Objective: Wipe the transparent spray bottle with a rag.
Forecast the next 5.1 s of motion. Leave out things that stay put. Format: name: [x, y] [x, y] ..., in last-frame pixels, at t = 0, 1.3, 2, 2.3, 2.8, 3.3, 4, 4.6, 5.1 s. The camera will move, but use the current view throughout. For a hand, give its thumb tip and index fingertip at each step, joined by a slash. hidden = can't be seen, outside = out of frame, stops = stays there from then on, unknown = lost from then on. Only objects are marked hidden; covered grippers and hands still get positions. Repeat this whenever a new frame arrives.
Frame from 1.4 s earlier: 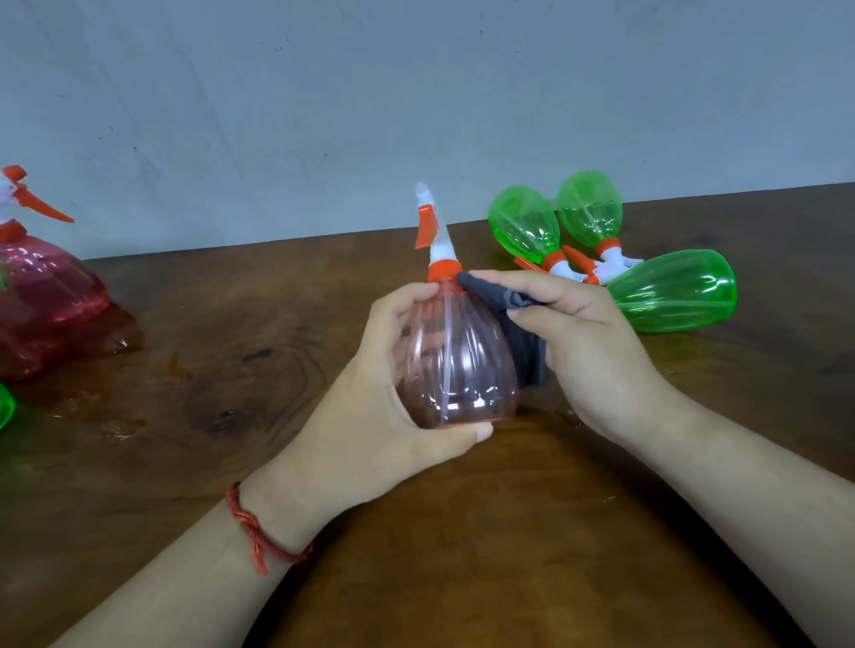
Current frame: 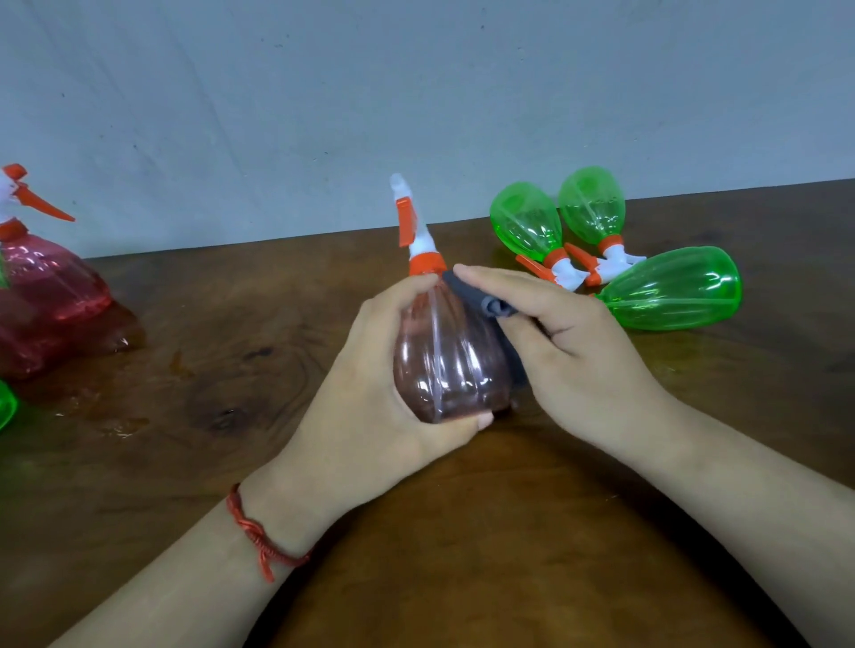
transparent pinkish spray bottle: [445, 337] [385, 294] [449, 327] [452, 332] [389, 302] [452, 335] [389, 305] [442, 321] [453, 333]
dark grey rag: [492, 318] [455, 336] [506, 311] [499, 310] [452, 341] [507, 316] [460, 340] [510, 326] [495, 309]
left hand: [489, 420]/[436, 279] [448, 363]/[369, 250] [482, 416]/[435, 276] [479, 409]/[442, 282] [450, 372]/[382, 256] [481, 422]/[436, 282] [455, 362]/[379, 256] [480, 412]/[429, 269] [488, 418]/[441, 275]
right hand: [512, 313]/[459, 272] [501, 334]/[441, 306] [511, 305]/[479, 265] [524, 311]/[478, 272] [490, 347]/[426, 329] [514, 306]/[472, 269] [503, 345]/[440, 330] [513, 309]/[476, 264] [520, 317]/[471, 280]

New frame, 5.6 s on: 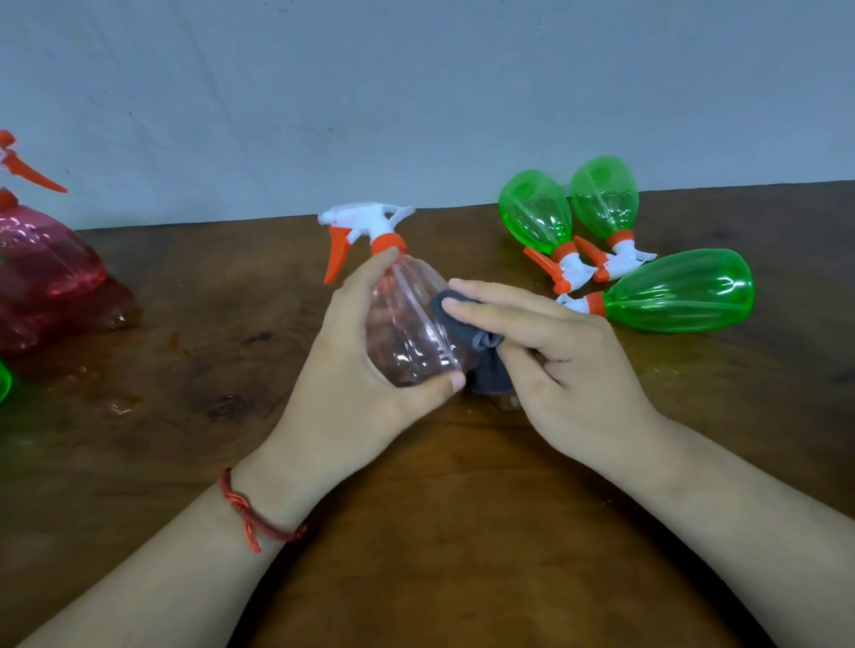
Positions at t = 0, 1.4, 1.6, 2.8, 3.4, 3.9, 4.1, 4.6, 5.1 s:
transparent pinkish spray bottle: [407, 307] [411, 309] [465, 334] [443, 331] [469, 340] [395, 286] [442, 319] [433, 304] [429, 293]
dark grey rag: [477, 342] [484, 347] [523, 327] [504, 342] [524, 329] [480, 348] [515, 336] [520, 348] [509, 345]
left hand: [464, 381]/[404, 254] [471, 374]/[403, 257] [499, 413]/[451, 274] [483, 409]/[436, 267] [495, 432]/[460, 278] [451, 357]/[378, 236] [476, 398]/[425, 261] [480, 383]/[408, 250] [438, 312]/[387, 246]
right hand: [515, 334]/[455, 300] [522, 332]/[462, 304] [525, 310]/[488, 276] [523, 324]/[468, 287] [531, 316]/[489, 281] [516, 337]/[459, 315] [528, 325]/[481, 281] [518, 312]/[496, 270] [531, 326]/[481, 288]

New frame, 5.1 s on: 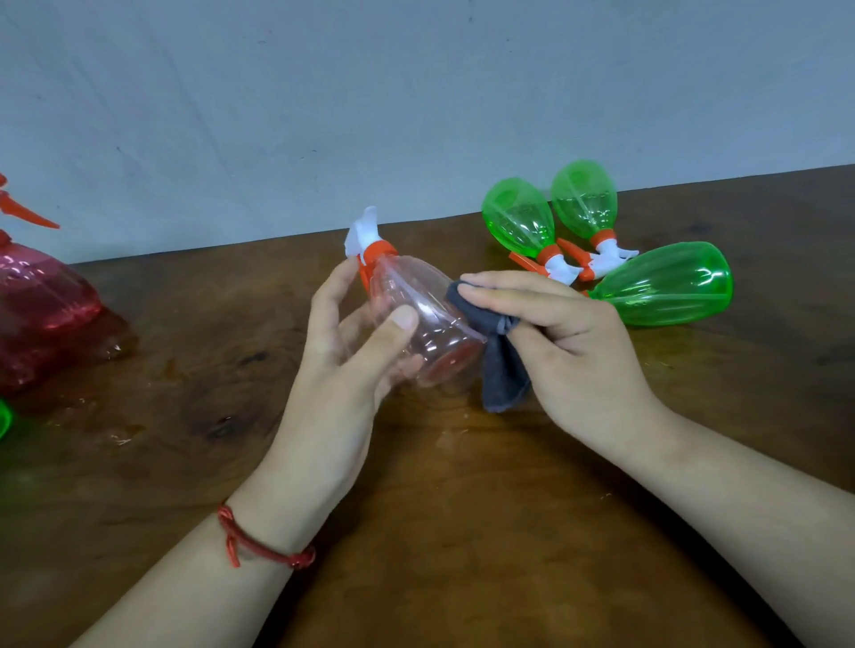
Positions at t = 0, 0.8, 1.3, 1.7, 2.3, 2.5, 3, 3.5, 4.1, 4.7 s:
transparent pinkish spray bottle: [415, 302] [375, 292] [372, 281] [387, 287] [343, 283] [391, 309] [474, 348] [470, 340] [452, 328] [459, 337]
dark grey rag: [497, 347] [472, 362] [460, 412] [465, 399] [477, 359] [518, 313] [547, 240] [518, 220] [533, 257] [571, 250]
left hand: [424, 320]/[372, 260] [383, 290]/[396, 279] [427, 339]/[358, 251] [442, 343]/[369, 252] [394, 312]/[341, 244] [440, 350]/[369, 247] [504, 419]/[451, 264] [513, 409]/[451, 282] [488, 395]/[438, 292] [494, 405]/[459, 301]
right hand: [517, 328]/[465, 294] [489, 319]/[464, 266] [454, 376]/[406, 355] [465, 367]/[420, 333] [480, 339]/[439, 317] [528, 283]/[500, 251] [576, 225]/[554, 188] [518, 269]/[468, 246] [578, 250]/[535, 208] [594, 227]/[582, 178]

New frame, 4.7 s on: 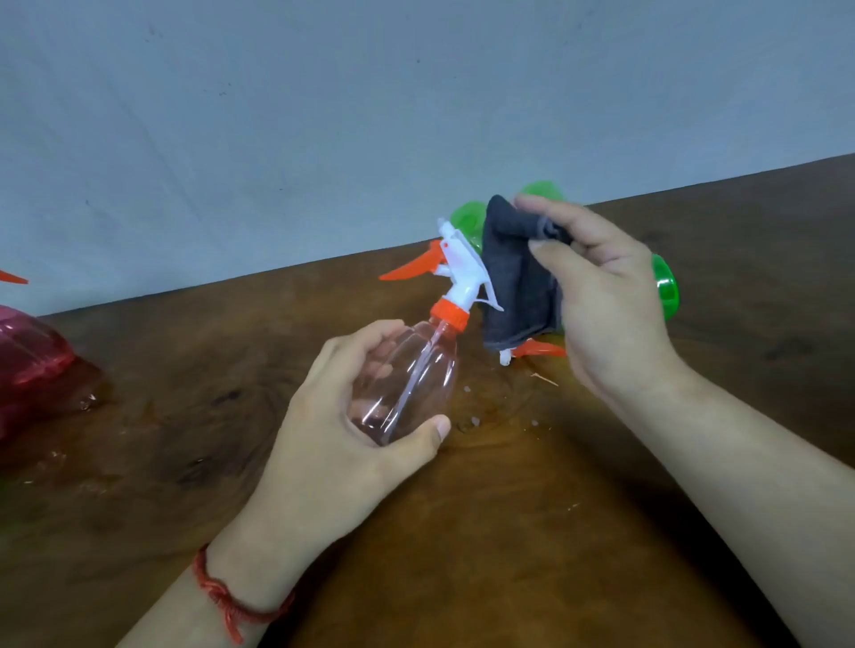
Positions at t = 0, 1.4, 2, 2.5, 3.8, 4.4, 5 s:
transparent pinkish spray bottle: [415, 363] [397, 353] [362, 347] [368, 359] [418, 380] [385, 356] [392, 359]
dark grey rag: [518, 273] [474, 386] [458, 377] [449, 388] [445, 298] [506, 286] [480, 302]
left hand: [454, 428]/[413, 330] [415, 383]/[375, 334] [371, 346]/[339, 310] [365, 348]/[361, 312] [447, 405]/[417, 332] [408, 375]/[372, 311] [404, 377]/[373, 312]
right hand: [538, 250]/[519, 206] [475, 347]/[435, 313] [473, 333]/[436, 306] [458, 342]/[419, 320] [479, 300]/[433, 280] [531, 264]/[501, 232] [486, 295]/[457, 274]

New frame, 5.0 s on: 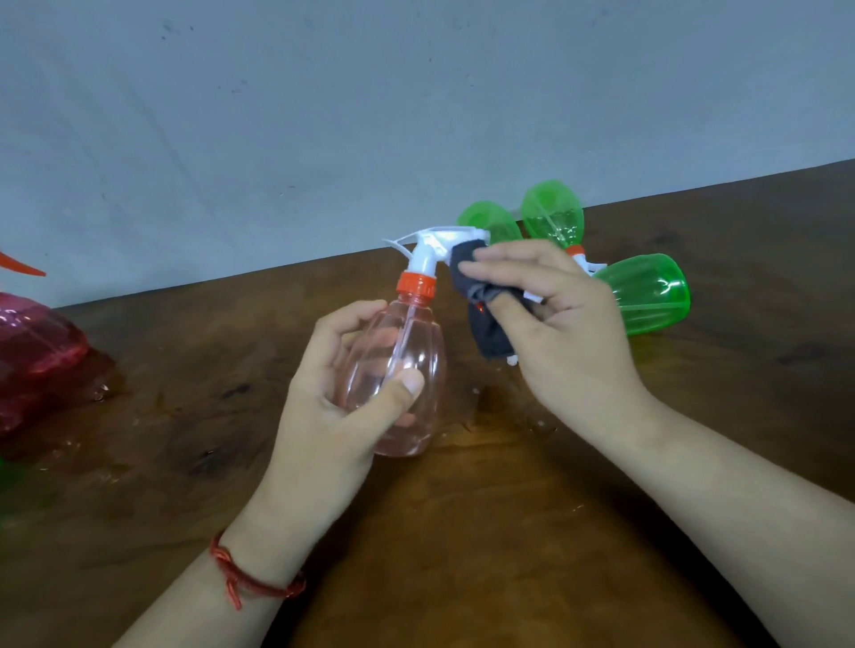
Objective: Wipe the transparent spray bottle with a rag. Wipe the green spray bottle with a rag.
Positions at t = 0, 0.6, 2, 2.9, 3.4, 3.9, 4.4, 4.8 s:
transparent pinkish spray bottle: [399, 355] [423, 370] [370, 325] outside outside outside stops
dark grey rag: [488, 301] [462, 276] [450, 415] outside outside outside [343, 526] [550, 320]
left hand: [411, 374]/[381, 309] [453, 403]/[426, 325] [349, 329]/[337, 308] outside outside outside [277, 445]/[279, 444] [483, 302]/[483, 293]
right hand: [494, 294]/[465, 273] [482, 295]/[461, 268] [440, 381]/[401, 325] outside outside outside [327, 455]/[306, 417] [538, 290]/[536, 254]

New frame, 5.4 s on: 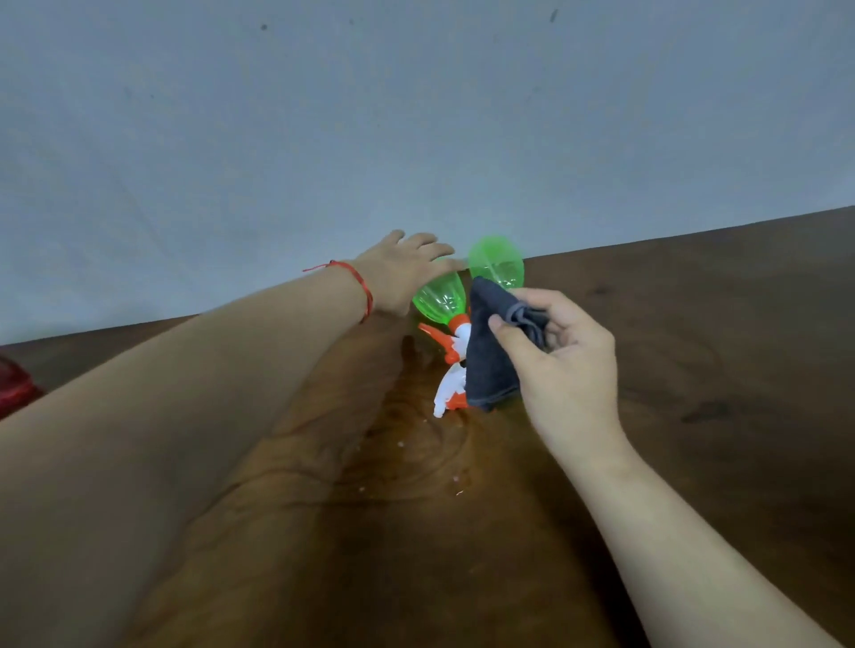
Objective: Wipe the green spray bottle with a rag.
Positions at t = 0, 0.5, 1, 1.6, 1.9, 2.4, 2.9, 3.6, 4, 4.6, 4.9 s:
dark grey rag: [494, 345] [450, 381] [333, 382] [335, 388] [323, 401] [271, 431] [295, 413] [282, 398] [263, 445] [288, 400] [286, 400]
green spray bottle: [440, 297] [340, 339] [263, 395] [285, 433] [273, 430] [223, 412] [244, 426] [266, 430] [197, 402] [272, 425] [270, 427]
left hand: [402, 301]/[459, 261] [355, 368]/[317, 336] [298, 457]/[270, 362] [313, 527]/[271, 376] [313, 511]/[267, 373] [285, 476]/[217, 367] [293, 495]/[227, 366] [300, 493]/[251, 374] [270, 456]/[183, 351] [296, 478]/[253, 369] [300, 482]/[250, 369]
right hand: [497, 323]/[504, 299] [444, 360]/[445, 337] [330, 366]/[306, 340] [343, 379]/[309, 351] [347, 393]/[300, 372] [303, 421]/[253, 409] [325, 410]/[271, 387] [314, 405]/[269, 374] [290, 441]/[237, 428] [323, 403]/[269, 369] [318, 404]/[267, 368]

